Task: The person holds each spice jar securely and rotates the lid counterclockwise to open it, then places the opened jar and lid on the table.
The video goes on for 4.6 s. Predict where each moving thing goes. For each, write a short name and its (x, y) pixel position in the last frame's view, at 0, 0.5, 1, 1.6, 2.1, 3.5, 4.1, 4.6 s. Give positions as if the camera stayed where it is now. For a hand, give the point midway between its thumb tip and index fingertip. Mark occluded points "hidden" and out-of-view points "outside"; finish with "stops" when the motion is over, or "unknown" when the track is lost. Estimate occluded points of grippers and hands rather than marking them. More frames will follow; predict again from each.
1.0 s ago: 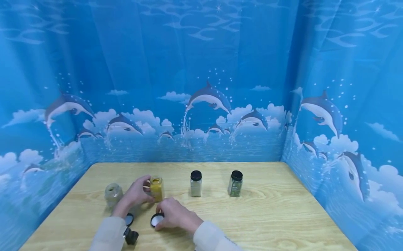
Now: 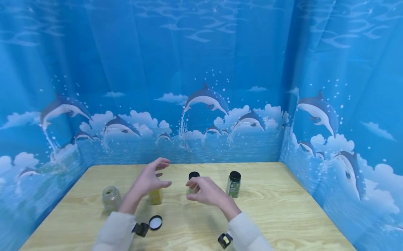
glass jar of off-white spice: (192, 189) (192, 189) (194, 189) (194, 190) (196, 192) (195, 201) stops
black lid with white liner: (194, 176) (194, 176) (194, 176) (194, 177) (195, 179) (195, 189) stops
left hand: (171, 173) (189, 181) (191, 188) (191, 191) (192, 193) (191, 203) stops
right hand: (185, 193) (206, 184) (208, 184) (210, 185) (209, 185) (203, 190) (195, 191) (194, 190)

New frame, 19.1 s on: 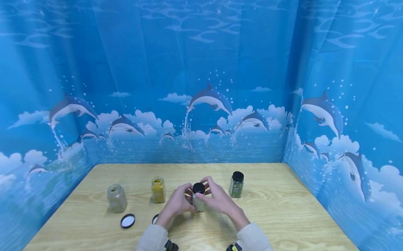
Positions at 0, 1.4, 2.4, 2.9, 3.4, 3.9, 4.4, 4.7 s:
glass jar of off-white spice: (198, 202) (199, 202) (199, 201) (199, 202) (198, 201) (199, 201) (193, 198) (191, 197)
black lid with white liner: (198, 188) (199, 188) (199, 188) (199, 188) (198, 188) (200, 183) (205, 187) (203, 197)
left hand: (195, 204) (195, 204) (195, 204) (195, 205) (195, 204) (194, 205) (189, 203) (187, 203)
right hand: (197, 188) (198, 190) (198, 187) (196, 189) (196, 188) (198, 184) (203, 191) (199, 200)

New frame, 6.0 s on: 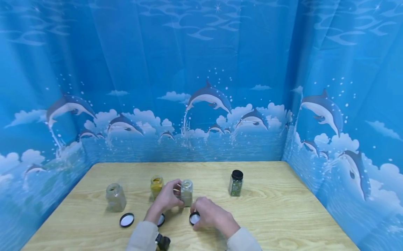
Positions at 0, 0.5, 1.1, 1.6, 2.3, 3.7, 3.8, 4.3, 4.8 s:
left hand: (183, 199) (183, 198) (183, 198) (183, 198) (183, 199) (223, 179) (227, 180) (233, 186) (234, 187)
right hand: (193, 224) (190, 224) (190, 223) (190, 224) (190, 223) (248, 178) stops

